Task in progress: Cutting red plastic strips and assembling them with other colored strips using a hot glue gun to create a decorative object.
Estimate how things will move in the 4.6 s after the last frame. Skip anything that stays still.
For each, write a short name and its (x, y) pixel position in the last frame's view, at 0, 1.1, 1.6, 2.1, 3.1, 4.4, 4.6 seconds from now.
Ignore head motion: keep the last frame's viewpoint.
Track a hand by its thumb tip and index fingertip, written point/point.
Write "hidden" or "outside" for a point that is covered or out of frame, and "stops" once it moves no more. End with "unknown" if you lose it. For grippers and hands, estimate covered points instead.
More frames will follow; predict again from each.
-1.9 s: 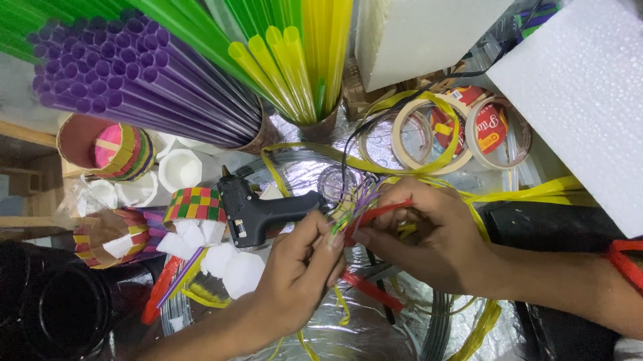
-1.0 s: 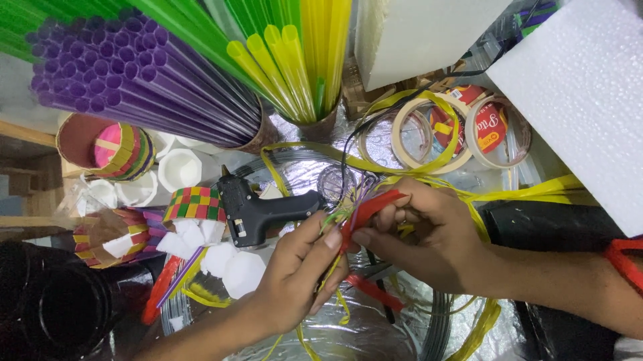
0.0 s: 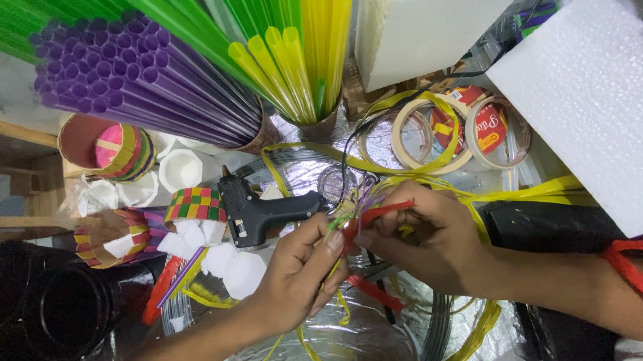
bunch of multicolored plastic strips: (352, 222) (360, 234) (365, 224) (364, 220) (378, 237) (370, 237) (369, 233)
left hand: (338, 235)/(341, 260) (345, 251)/(369, 270) (355, 264)/(339, 245) (356, 260)/(340, 241) (357, 283)/(348, 274) (355, 263)/(341, 264) (350, 267)/(338, 255)
right hand: (363, 241)/(381, 231) (360, 256)/(365, 253) (363, 239)/(366, 248) (359, 239)/(340, 222) (364, 270)/(358, 256) (364, 270)/(366, 262) (366, 267)/(349, 233)

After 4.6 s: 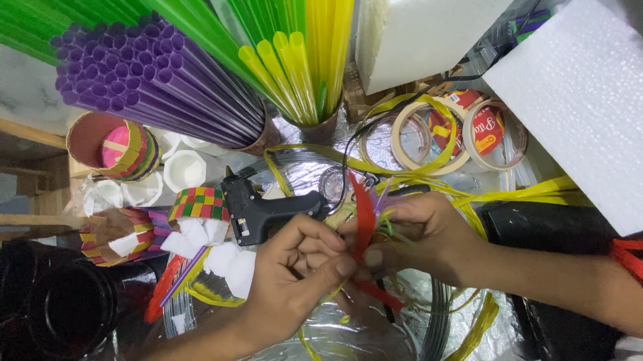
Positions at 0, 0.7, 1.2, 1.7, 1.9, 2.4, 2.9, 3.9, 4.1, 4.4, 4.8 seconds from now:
bunch of multicolored plastic strips: (368, 231) (360, 228) (375, 234) (375, 234) (370, 228) (374, 223) (373, 220) stops
left hand: (349, 263)/(337, 252) (347, 258)/(340, 241) (352, 258)/(343, 260) (354, 255)/(345, 263) (354, 255)/(346, 254) (356, 258)/(349, 247) (357, 256)/(347, 226) (349, 254)/(353, 234) (351, 259)/(352, 251) (353, 261)/(353, 253) (354, 258)/(350, 256)
right hand: (364, 264)/(348, 231) (366, 263)/(361, 239) (365, 257)/(367, 248) (357, 253)/(368, 253) (357, 264)/(355, 244) (359, 247)/(355, 239) (364, 248)/(371, 234) (368, 241)/(363, 230) (366, 253)/(360, 235) (364, 250)/(355, 227) (366, 250)/(360, 230)

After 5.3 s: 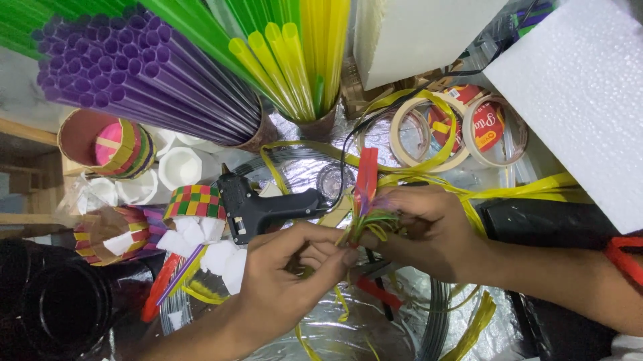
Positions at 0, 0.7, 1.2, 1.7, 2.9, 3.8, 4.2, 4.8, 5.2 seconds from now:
bunch of multicolored plastic strips: (362, 213) (245, 230) (317, 240) (257, 304) (329, 194) stops
black hot glue gun: (255, 208) (255, 208) (246, 204) (283, 195) (395, 233) (398, 237) stops
left hand: (351, 254)/(350, 239) (270, 286)/(269, 241) (321, 302)/(314, 265) (281, 340)/(262, 315) (321, 238)/(325, 224) (325, 238)/(320, 222) stops
right hand: (361, 241)/(359, 233) (342, 249)/(331, 232) (299, 237)/(271, 194) (311, 206)/(302, 167) (379, 209)/(380, 218) (380, 213)/(385, 222) (385, 219)/(385, 224) (392, 224)/(389, 223) (388, 209)/(390, 223)

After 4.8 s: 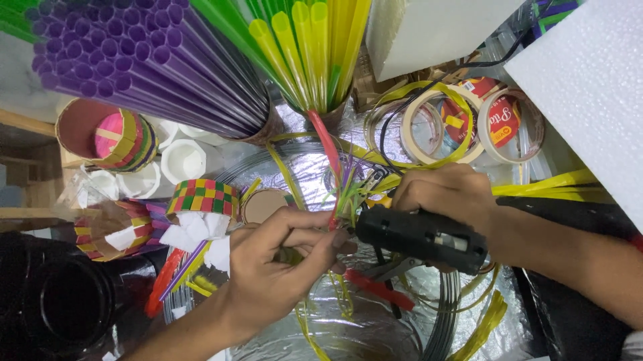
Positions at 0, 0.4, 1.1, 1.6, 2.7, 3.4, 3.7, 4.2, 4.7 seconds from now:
right hand: (411, 224)/(404, 222) (406, 209)/(405, 222) (413, 229)/(405, 221) (424, 240)/(412, 224) (408, 222)/(409, 223) (409, 226)/(411, 224) (417, 230)/(407, 223) (417, 233)/(409, 224) (407, 229)/(410, 225)

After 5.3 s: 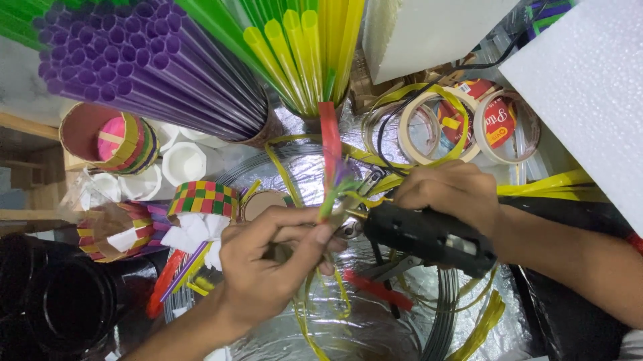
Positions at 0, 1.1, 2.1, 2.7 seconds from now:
bunch of multicolored plastic strips: (334, 189) (299, 233) (322, 181) (294, 186)
black hot glue gun: (428, 238) (252, 201) stops
short red plastic strip: (379, 290) hidden (348, 237) (337, 242)
left hand: (327, 235)/(325, 214) (290, 284)/(286, 249) (317, 227)/(323, 230) (324, 254)/(316, 233)
right hand: (408, 210)/(399, 217) (349, 256)/(353, 260) (373, 239)/(367, 219) (401, 258)/(388, 260)

